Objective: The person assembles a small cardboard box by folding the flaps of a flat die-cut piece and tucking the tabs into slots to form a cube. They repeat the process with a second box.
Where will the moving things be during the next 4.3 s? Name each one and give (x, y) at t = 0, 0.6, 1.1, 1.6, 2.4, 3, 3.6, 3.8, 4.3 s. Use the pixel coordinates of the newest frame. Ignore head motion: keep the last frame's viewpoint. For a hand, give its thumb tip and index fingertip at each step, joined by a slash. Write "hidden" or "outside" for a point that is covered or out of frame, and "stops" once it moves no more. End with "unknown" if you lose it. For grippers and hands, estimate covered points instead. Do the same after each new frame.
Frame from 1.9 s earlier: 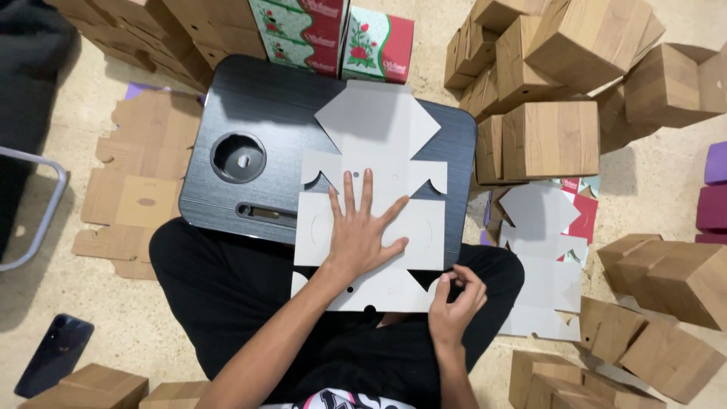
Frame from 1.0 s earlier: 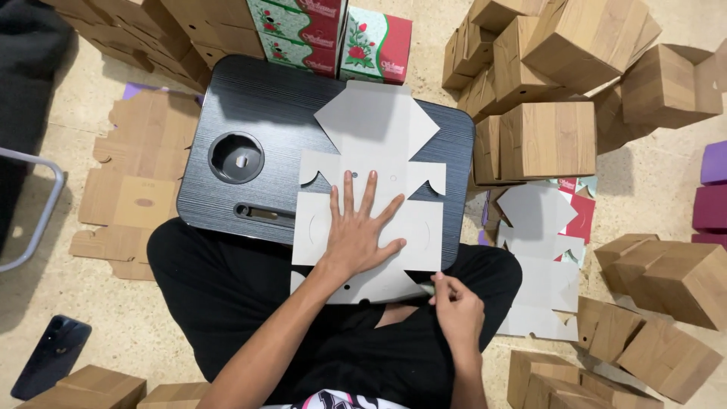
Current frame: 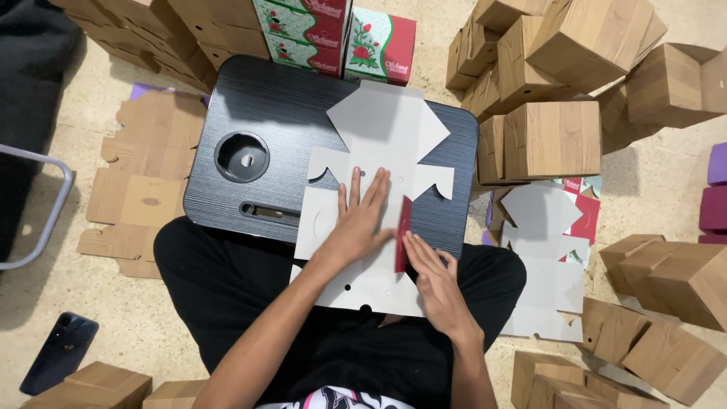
left hand: (398, 232)/(387, 171) (393, 222)/(387, 172) (356, 191)/(366, 181) (293, 250)/(301, 251) (353, 246)/(362, 216) (366, 269)/(367, 229) (400, 289)/(405, 244) (375, 269)/(376, 253) (364, 314)/(361, 258)
right hand: (420, 276)/(402, 237) (389, 225)/(397, 200) (383, 250)/(385, 211) (357, 261)/(339, 232) (381, 233)/(385, 197) (384, 229)/(383, 197) (412, 236)/(410, 204) (404, 292)/(384, 256) (411, 321)/(412, 262)

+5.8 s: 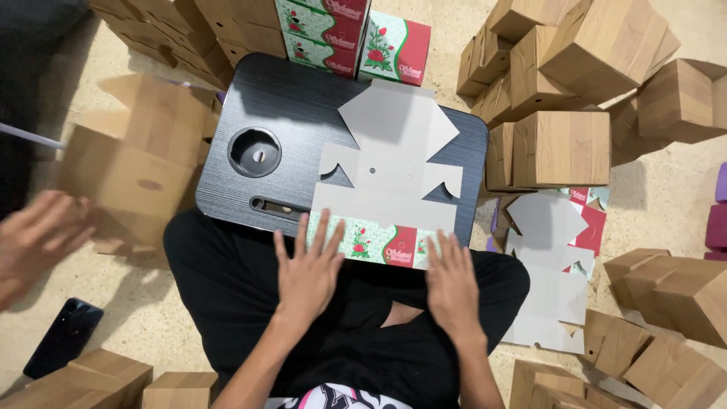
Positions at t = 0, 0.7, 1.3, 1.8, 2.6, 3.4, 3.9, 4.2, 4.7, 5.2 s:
white die-cut cardboard box with red and green rose print: (389, 197) (375, 204) (359, 224) (402, 209) (402, 195) stops
left hand: (343, 255)/(344, 223) (342, 301)/(370, 291) (301, 285)/(310, 271) (296, 199)/(319, 200) (327, 134)/(301, 92) (326, 142)/(312, 106) (315, 134)/(314, 119) (311, 142)/(314, 132) (309, 168)/(322, 155) (339, 170)/(345, 155)
right hand: (428, 268)/(426, 236) (389, 311)/(380, 300) (442, 265)/(416, 253) (430, 276)/(414, 267) (430, 266)/(409, 252) (329, 171)/(325, 146) (343, 169)/(341, 155) (345, 166)/(341, 146) (350, 162)/(338, 148) (350, 161)/(342, 147)

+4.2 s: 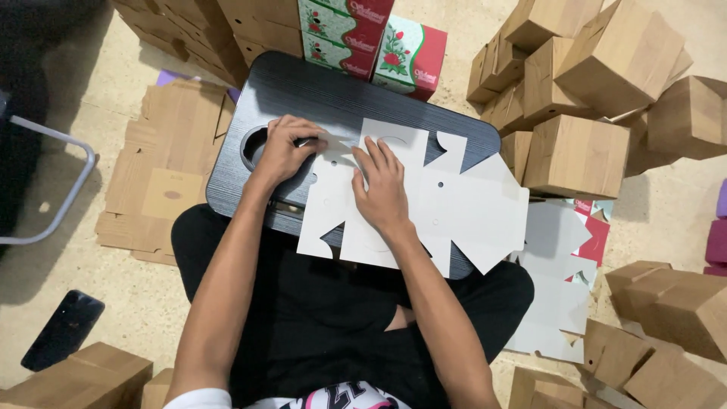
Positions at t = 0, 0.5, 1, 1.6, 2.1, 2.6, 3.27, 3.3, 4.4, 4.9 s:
left hand: (323, 145)/(327, 135) (321, 171)/(334, 158) (351, 174)/(356, 159) (344, 254)/(363, 203) (311, 245)/(327, 221) (332, 195)/(336, 169) (351, 230)/(349, 201) (352, 230)/(350, 201) (360, 247)/(373, 232) (379, 213)/(381, 207)
right hand: (357, 171)/(354, 150) (363, 167)/(351, 153) (364, 166)/(355, 151) (348, 170)/(342, 151) (341, 171)/(339, 147) (349, 168)/(339, 145) (358, 167)/(347, 150) (362, 166)/(349, 150) (437, 251)/(433, 241) (451, 241)/(455, 238)

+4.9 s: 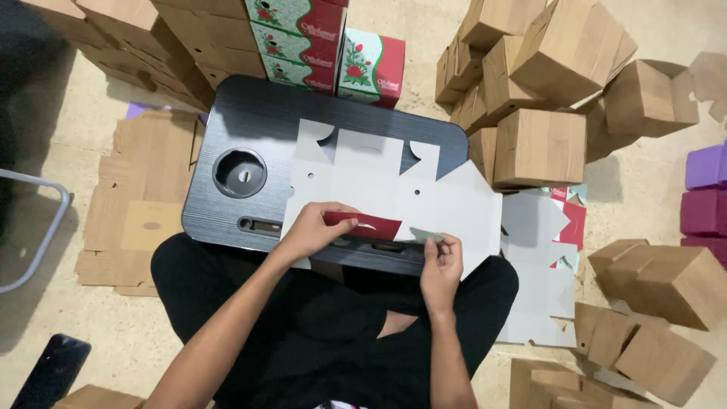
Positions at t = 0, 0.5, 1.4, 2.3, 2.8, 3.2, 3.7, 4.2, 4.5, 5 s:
left hand: (358, 223)/(359, 217) (362, 218)/(362, 210) (360, 225)/(361, 220) (361, 222)/(365, 217) (360, 228)/(364, 219) (316, 274)/(314, 223) (308, 242)/(315, 238) (349, 220)/(351, 216) (354, 216)/(357, 212) (367, 230)/(374, 216)
right hand: (432, 242)/(436, 239) (409, 220)/(407, 205) (397, 228)/(375, 214) (392, 245)/(382, 228) (396, 227)/(375, 207) (387, 222)/(371, 211) (381, 219)/(370, 215) (380, 217)/(370, 215) (378, 219)/(368, 216) (373, 227)/(368, 234)

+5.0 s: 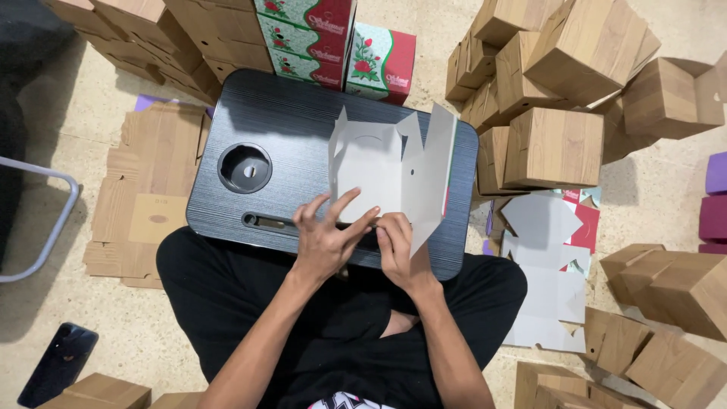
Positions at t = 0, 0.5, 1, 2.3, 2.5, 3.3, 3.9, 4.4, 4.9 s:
white die-cut cardboard box with red and green rose print: (389, 184) (382, 195) (377, 195) (368, 216) (366, 209) (387, 187) (383, 184) stops
left hand: (370, 227)/(378, 213) (375, 255)/(383, 248) (385, 227)/(390, 228) (358, 257)/(360, 251) (356, 245)/(360, 236) (355, 290)/(355, 262) (390, 211)/(380, 217) (387, 207)/(380, 209) (394, 210)/(387, 211)
right hand: (377, 225)/(372, 232) (433, 173)/(420, 172) (351, 284)/(353, 259) (442, 271)/(430, 277) (422, 273)/(410, 268) (402, 232)/(400, 235) (430, 210)/(422, 216) (412, 205)/(408, 203) (406, 207)/(406, 209)

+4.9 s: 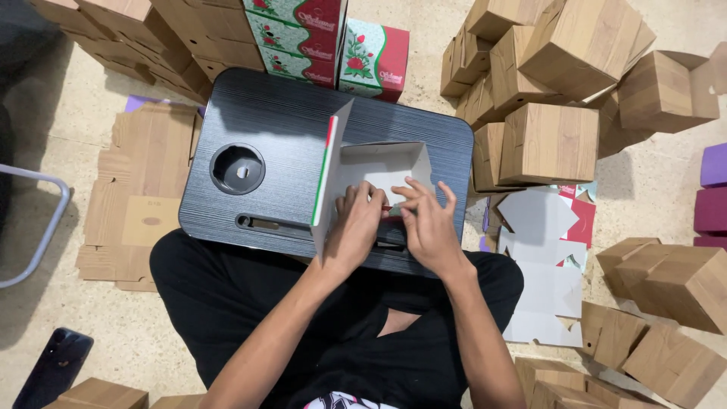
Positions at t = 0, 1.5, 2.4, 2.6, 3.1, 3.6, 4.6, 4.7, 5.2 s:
white die-cut cardboard box with red and green rose print: (375, 182) (370, 188) (377, 193) (379, 176) (386, 172) (387, 176) (386, 172) (386, 173) (376, 171)
left hand: (388, 211)/(381, 211) (352, 230)/(359, 226) (335, 196)/(335, 194) (341, 184)/(335, 152) (348, 166)/(331, 130) (330, 155)/(304, 98) (346, 197)/(352, 171) (348, 211)/(350, 173) (356, 212)/(350, 184)
right hand: (401, 207)/(401, 210) (384, 224)/(385, 229) (385, 224)/(380, 218) (421, 195)/(427, 188) (430, 162)/(434, 158) (465, 169)/(485, 137) (421, 201)/(423, 174) (407, 223)/(419, 176) (402, 210)/(413, 184)

